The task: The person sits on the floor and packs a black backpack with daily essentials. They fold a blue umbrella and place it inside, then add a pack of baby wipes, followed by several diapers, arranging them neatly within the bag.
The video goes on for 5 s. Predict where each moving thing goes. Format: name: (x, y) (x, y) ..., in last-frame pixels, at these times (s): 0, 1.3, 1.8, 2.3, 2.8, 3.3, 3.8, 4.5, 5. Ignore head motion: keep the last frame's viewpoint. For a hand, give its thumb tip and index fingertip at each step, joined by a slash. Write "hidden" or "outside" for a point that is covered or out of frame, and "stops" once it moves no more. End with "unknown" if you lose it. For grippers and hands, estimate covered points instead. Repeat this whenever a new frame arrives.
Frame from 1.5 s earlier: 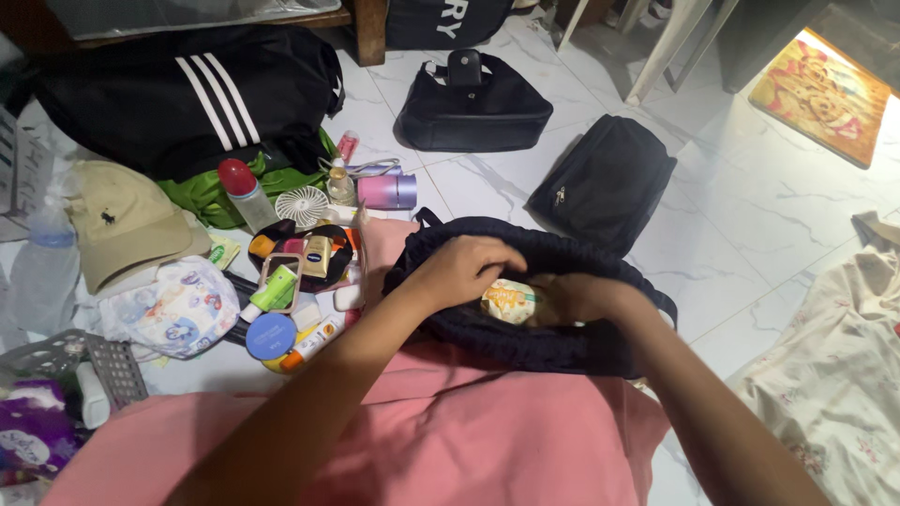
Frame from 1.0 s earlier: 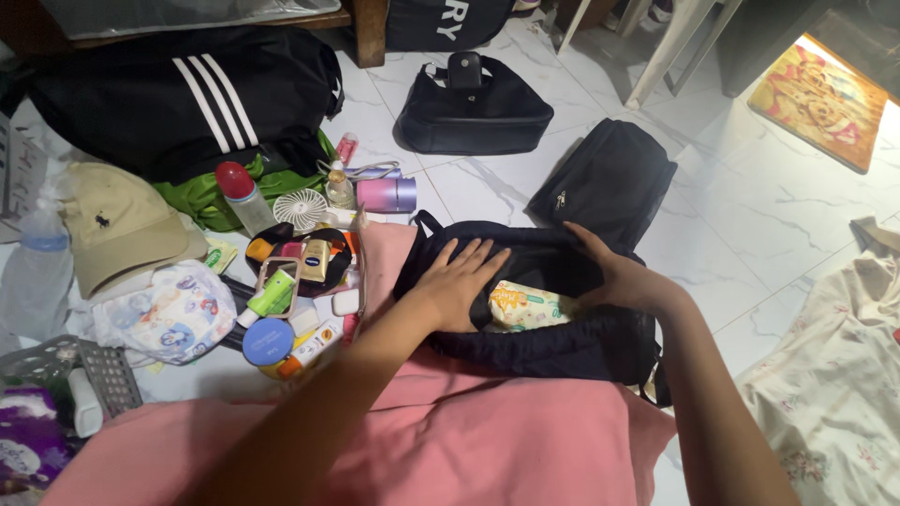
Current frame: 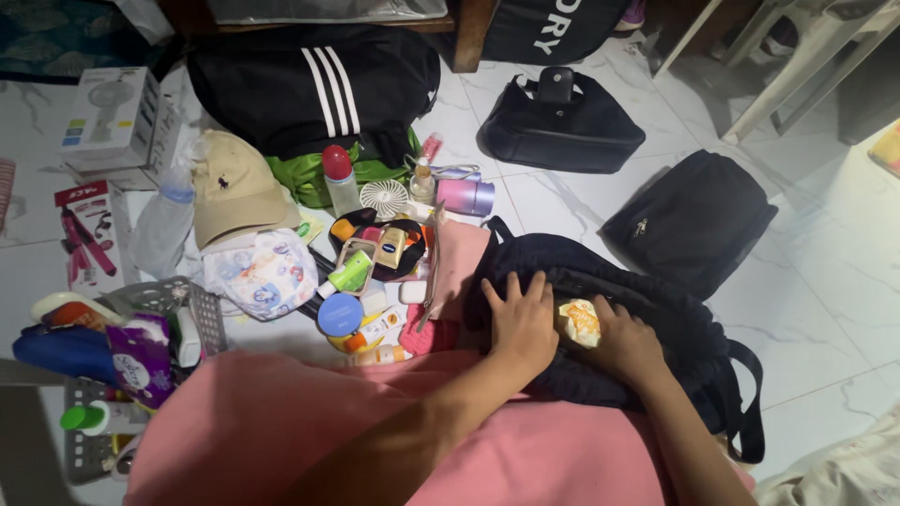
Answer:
black backpack: (605, 337) (567, 350) stops
white printed diaper: (262, 273) (262, 273) (240, 276) (237, 248) (401, 224) (441, 258) (460, 228) (424, 223) (400, 217)
left hand: (547, 329)/(543, 289) (305, 317)/(302, 263) (288, 291)/(300, 257) (223, 223)/(228, 190) (343, 189)/(357, 148) (408, 249)/(398, 207) (407, 238)/(403, 227) (416, 261)/(419, 221) (394, 271)/(382, 227)
right hand: (563, 344)/(598, 295) (387, 285)/(382, 242) (387, 299)/(373, 259) (401, 287)/(392, 258) (451, 227)/(458, 189) (467, 224)/(479, 180) (503, 205)/(507, 195) (464, 233)/(475, 214) (463, 260)/(465, 256)

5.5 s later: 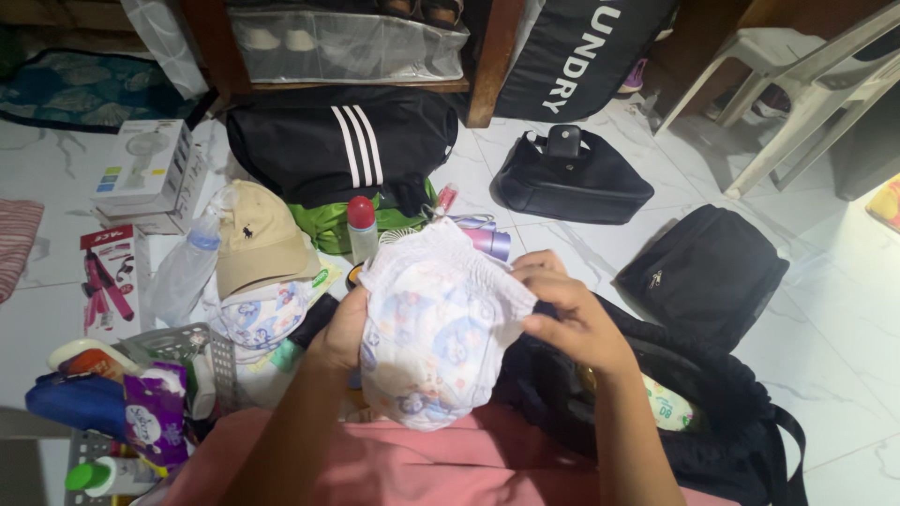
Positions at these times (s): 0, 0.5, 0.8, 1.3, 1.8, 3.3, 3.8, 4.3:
white printed diaper: (436, 326) (432, 280) (466, 289) (452, 273) (487, 316) (636, 384) stops
left hand: (378, 274)/(413, 268) (374, 259)/(408, 244) (420, 280)/(446, 275) (417, 255)/(403, 248) (484, 267)/(474, 241) (364, 299)/(367, 272) (297, 318)/(313, 284) (278, 316)/(280, 273)
right hand: (522, 335)/(520, 315) (501, 308)/(487, 281) (500, 290)/(500, 265) (498, 287)/(526, 249) (491, 300)/(484, 268) (481, 326)/(481, 287) (417, 349)/(412, 313) (432, 350)/(428, 319)

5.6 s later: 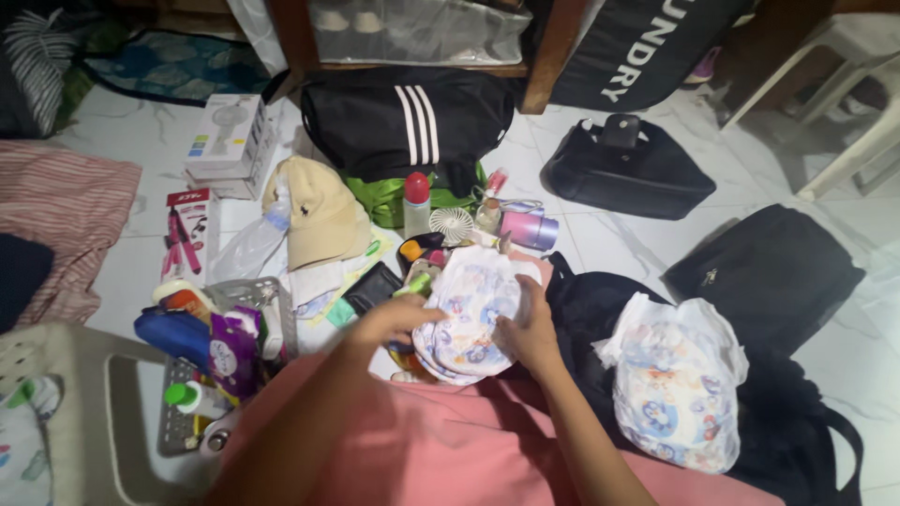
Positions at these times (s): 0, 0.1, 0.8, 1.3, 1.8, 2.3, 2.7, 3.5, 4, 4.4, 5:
white printed diaper: hidden hidden (306, 280) (336, 257) (433, 274) (470, 342) (488, 327) (507, 276) (489, 269) (546, 302) (531, 299)
white printed diaper: (470, 315) (469, 325) (462, 319) (464, 323) (463, 355) stops
small folded white cloth: hidden hidden hidden hidden (384, 241) (416, 340) (401, 360) (387, 341) stops
left hand: (442, 316)/(437, 320) (422, 298)/(407, 306) (317, 296)/(327, 259) (317, 268)/(330, 247) (387, 271)/(416, 240) (411, 337)/(428, 318) (409, 325)/(417, 313) (469, 247)/(460, 249) (456, 237)/(461, 230) (494, 275)/(512, 277) (506, 316)/(513, 295)
right hand: (500, 318)/(520, 274) (499, 330)/(509, 287) (487, 326)/(497, 288) (490, 326)/(499, 290) (493, 302)/(505, 277) (492, 336)/(506, 308) (511, 300)/(514, 285) (576, 265)/(582, 259) (531, 298)/(533, 291) (637, 259)/(642, 256) (573, 280)/(582, 259)

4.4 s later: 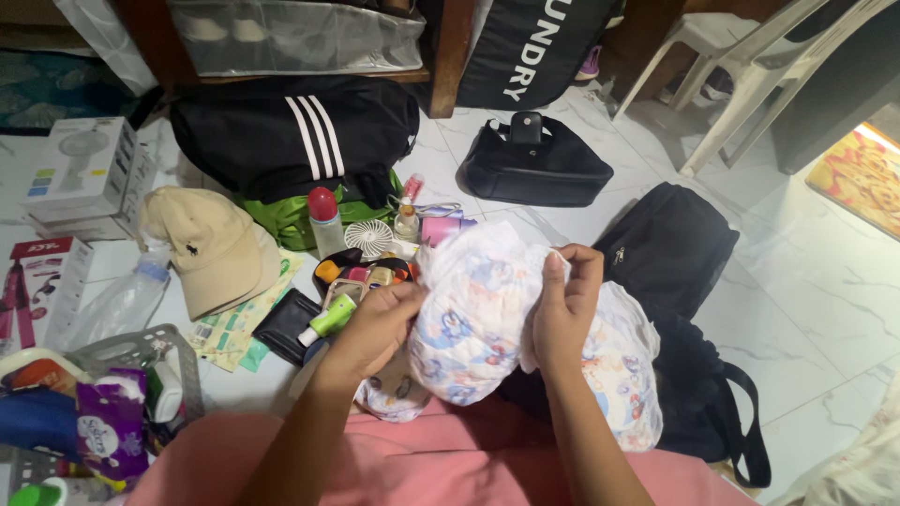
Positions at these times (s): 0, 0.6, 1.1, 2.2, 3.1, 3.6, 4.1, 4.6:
white printed diaper: (475, 312) (458, 312) (403, 276) (484, 333) (421, 282) (446, 263) (481, 253) (626, 295)
left hand: (422, 291)/(440, 290) (439, 331)/(444, 308) (425, 340)/(388, 262) (482, 361)/(445, 357) (395, 301)/(393, 257) (349, 259)/(377, 267) (364, 274)/(365, 249) (584, 281)/(572, 254)
right hand: (554, 258)/(558, 255) (496, 288)/(501, 267) (490, 326)/(488, 297) (536, 265)/(512, 261) (519, 301)/(536, 225) (482, 302)/(478, 271) (510, 282)/(512, 244) (691, 283)/(718, 238)

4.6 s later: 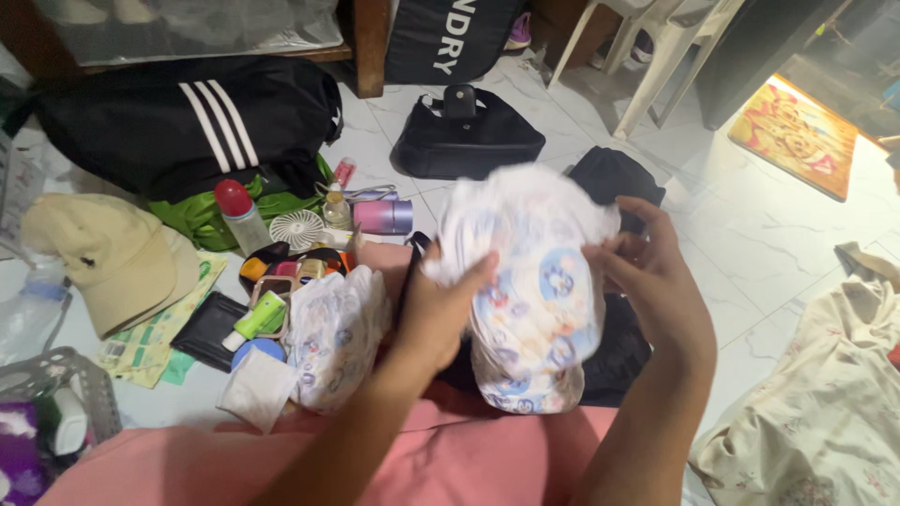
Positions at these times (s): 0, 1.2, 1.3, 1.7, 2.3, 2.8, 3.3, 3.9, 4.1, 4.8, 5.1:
white printed diaper: (526, 274) (523, 348) stops
white printed diaper: (337, 337) (329, 338) (327, 330) (332, 269) (319, 294) (330, 303) (300, 295) (303, 318) (282, 304) (305, 306) (311, 314)
left hand: (491, 264)/(480, 238) (351, 336)/(344, 327) (334, 316)/(325, 312) (286, 283)/(292, 247) (297, 278)/(269, 253) (302, 294)/(316, 292) (308, 303)/(311, 301) (351, 333)/(340, 285) (337, 333)/(322, 282) (346, 335)/(343, 294) (350, 361)/(350, 312)
right hand: (592, 255)/(615, 209) (385, 315)/(382, 286) (388, 307)/(390, 275) (394, 281)/(385, 261) (378, 311)/(380, 293) (402, 287)/(443, 287) (409, 287)/(390, 261) (403, 312)/(370, 266) (386, 301)/(392, 271) (344, 370)/(385, 314) (341, 376)/(359, 281)

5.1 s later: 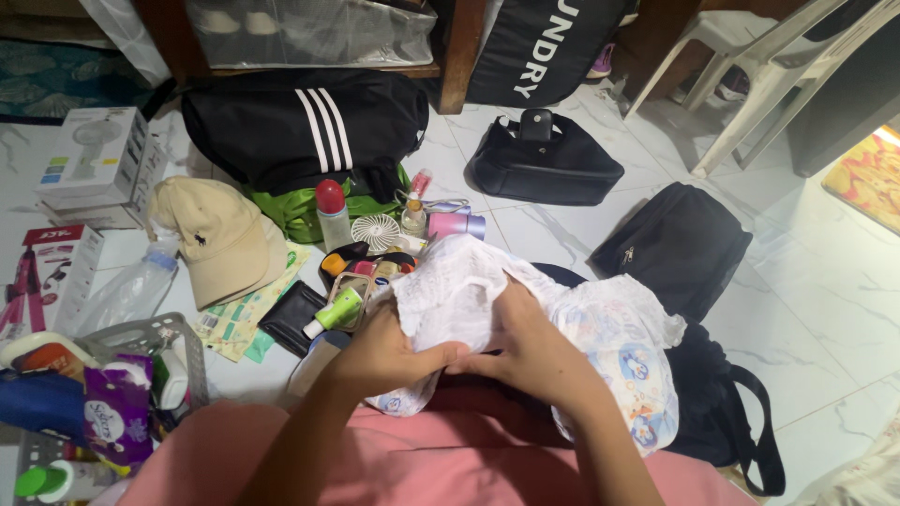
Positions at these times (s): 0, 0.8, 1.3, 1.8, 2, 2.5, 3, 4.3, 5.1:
white printed diaper: (461, 295) (452, 294) (421, 297) (527, 247) (504, 259) (427, 234) (490, 262) (638, 345) (631, 353)
white printed diaper: (404, 388) (404, 388) (404, 388) (404, 388) (404, 388) (404, 388) (404, 388) (404, 388) (454, 333)
left hand: (461, 346)/(463, 301) (422, 296)/(443, 270) (392, 276)/(403, 250) (384, 259)/(403, 274) (424, 283)/(445, 267) (407, 275)/(398, 238) (438, 301)/(406, 236) (578, 285)/(568, 255) (455, 325)/(444, 290)
right hand: (452, 360)/(479, 272) (514, 299)/(508, 275) (466, 375)/(486, 349) (587, 262)/(563, 258) (555, 276)/(540, 257) (540, 273)/(547, 290) (512, 289)/(517, 271) (669, 317)/(668, 290) (450, 315)/(459, 268)

